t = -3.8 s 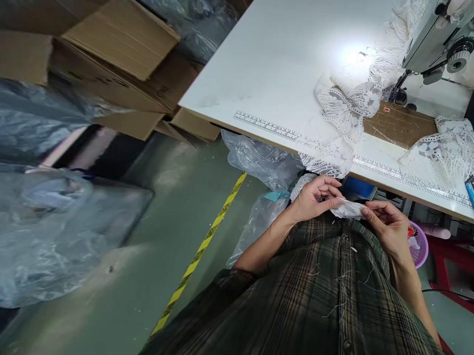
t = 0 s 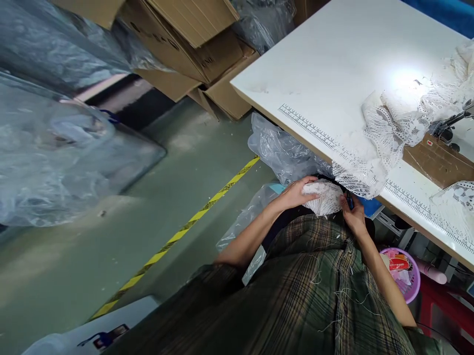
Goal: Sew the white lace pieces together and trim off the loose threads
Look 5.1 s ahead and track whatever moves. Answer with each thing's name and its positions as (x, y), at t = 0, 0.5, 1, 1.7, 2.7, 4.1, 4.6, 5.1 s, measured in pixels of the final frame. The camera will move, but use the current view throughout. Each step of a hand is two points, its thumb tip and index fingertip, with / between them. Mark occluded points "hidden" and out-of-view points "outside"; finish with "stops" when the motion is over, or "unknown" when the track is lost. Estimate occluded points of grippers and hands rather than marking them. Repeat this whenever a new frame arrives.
blue thread snips: (350, 199) (432, 249) outside outside outside outside stops
white lace piece: (458, 200) (458, 200) (458, 200) (457, 202) (431, 192) (395, 182) (385, 214) (367, 244)
left hand: (320, 196)/(319, 181) (327, 192)/(328, 189) (361, 217)/(364, 220) (457, 183)/(452, 180) (402, 159)/(414, 161) (385, 151)/(397, 146) (377, 208)/(366, 197) (377, 224)/(376, 226)
right hand: (342, 195)/(343, 198) (416, 228)/(407, 228) outside/(462, 220) outside outside (400, 212)/(400, 197) (401, 254)/(388, 252) (376, 260)/(363, 250)

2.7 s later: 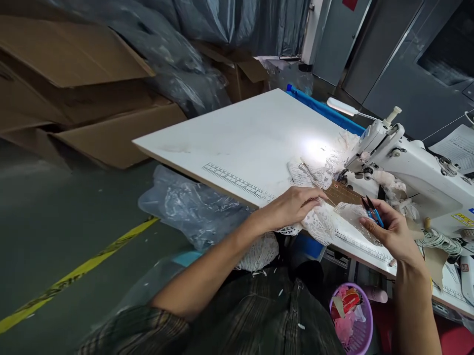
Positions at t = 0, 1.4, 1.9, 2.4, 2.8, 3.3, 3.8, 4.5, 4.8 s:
blue thread snips: (373, 212) (374, 224) stops
white lace piece: (337, 222) (312, 221) (312, 250) (302, 286) (301, 276) (299, 280) (300, 278) (299, 273) (298, 275)
left hand: (318, 202)/(326, 202) (295, 202)/(303, 197) (303, 247)/(295, 239) (309, 262)/(310, 265) (304, 271)/(305, 268) (306, 278)/(299, 278) (302, 274)/(295, 272) (303, 270)/(294, 253) (300, 279)/(303, 246)
right hand: (358, 218)/(358, 204) (325, 244)/(324, 231) (328, 282)/(320, 285) (306, 297)/(296, 294) (312, 266)/(307, 261) (309, 282)/(308, 285) (310, 281)/(307, 285) (309, 277)/(307, 281) (308, 277)/(309, 281)

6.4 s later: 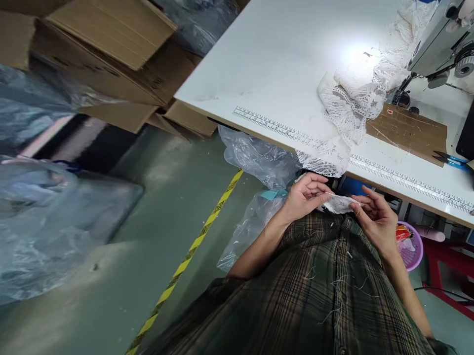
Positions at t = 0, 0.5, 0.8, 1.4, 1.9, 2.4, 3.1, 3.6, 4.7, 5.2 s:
blue thread snips: (450, 161) (450, 161) (450, 161) (439, 161) (344, 199) (347, 205) (337, 187) (343, 196) (345, 196) (351, 193)
white lace piece: (338, 204) (312, 199) (308, 188) (295, 180) stops
white lace piece: (324, 156) (324, 156) (324, 156) (332, 156) (304, 212) (321, 203) (318, 204) (319, 202) (326, 209) (322, 210)
left hand: (332, 197)/(326, 184) (305, 196)/(304, 185) (301, 180)/(302, 174) (340, 150)/(333, 144) (308, 207)/(304, 207) (330, 197)/(330, 193) (327, 195)/(327, 195) (329, 195)/(325, 197) unknown
right hand: (350, 206)/(356, 187) (319, 190)/(319, 192) (326, 192)/(323, 187) (433, 160)/(426, 150) (333, 203)/(333, 198) (334, 204)/(334, 204) (335, 186)/(329, 196) (326, 196)/(334, 205) (332, 198)/(329, 196) (349, 191)/(338, 197)

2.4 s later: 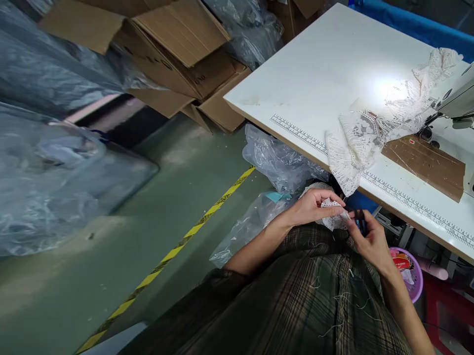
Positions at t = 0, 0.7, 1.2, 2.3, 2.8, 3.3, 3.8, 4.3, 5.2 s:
blue thread snips: (360, 223) (354, 204) (359, 213) (360, 213) (366, 211) (349, 215) (367, 203) (350, 255) (352, 217)
white lace piece: (335, 216) (333, 217) (333, 214) (338, 223) (335, 223) (330, 218) (330, 213) (330, 237) (334, 232)
right hand: (348, 220)/(346, 219) (352, 202)/(342, 210) (343, 210)/(346, 220) (346, 213)/(342, 210) (364, 209)/(349, 212) (349, 212)/(346, 231) (353, 196)/(348, 197) (335, 247)/(335, 259) (354, 215)/(347, 229)

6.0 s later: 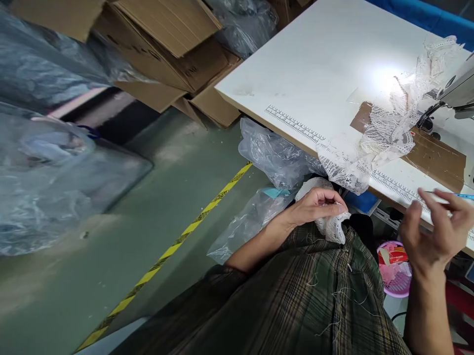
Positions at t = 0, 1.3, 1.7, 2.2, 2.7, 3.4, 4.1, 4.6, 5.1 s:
blue thread snips: (461, 196) (461, 196) (461, 196) (461, 196) (461, 196) (387, 204) (353, 207) (345, 197) (346, 195)
white lace piece: (333, 226) (330, 215) (328, 214) (331, 209) (317, 200) stops
white lace piece: (344, 168) (344, 168) (344, 168) (344, 168) (344, 168) (323, 200) (323, 185) (317, 180) (324, 179)
left hand: (350, 213)/(345, 213) (334, 205)/(335, 189) (329, 201)/(331, 186) (327, 215)/(328, 204) (327, 182)/(326, 177) (337, 202)/(321, 201) (322, 191)/(319, 190) (332, 203)/(335, 202) (334, 192)/(336, 185)
right hand: (403, 204)/(409, 188) (340, 203)/(329, 206) (333, 214)/(330, 208) (342, 199)/(336, 199) (380, 213)/(372, 199) unknown

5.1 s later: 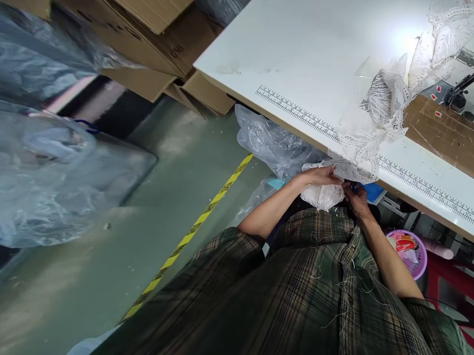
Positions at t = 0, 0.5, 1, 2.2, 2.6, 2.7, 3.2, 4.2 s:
blue thread snips: (354, 187) hidden hidden (349, 189) (349, 188) (349, 187) (356, 192) (359, 216)
white lace piece: (330, 170) (331, 169) (330, 169) (329, 169) (329, 169) (329, 168) (329, 175) (320, 190)
left hand: (341, 184)/(343, 176) (340, 182)/(345, 175) (342, 183)/(343, 180) (342, 183)/(346, 175) (341, 181)/(343, 172) (341, 181)/(343, 173) (342, 189)/(347, 185) (324, 180)/(316, 178)
right hand: (342, 182)/(345, 187) (345, 179)/(347, 180) (344, 176)/(347, 180) (354, 178)/(349, 194) (348, 181)/(347, 192) (347, 181)/(346, 190) (361, 184)/(351, 196) (347, 209)/(353, 223)

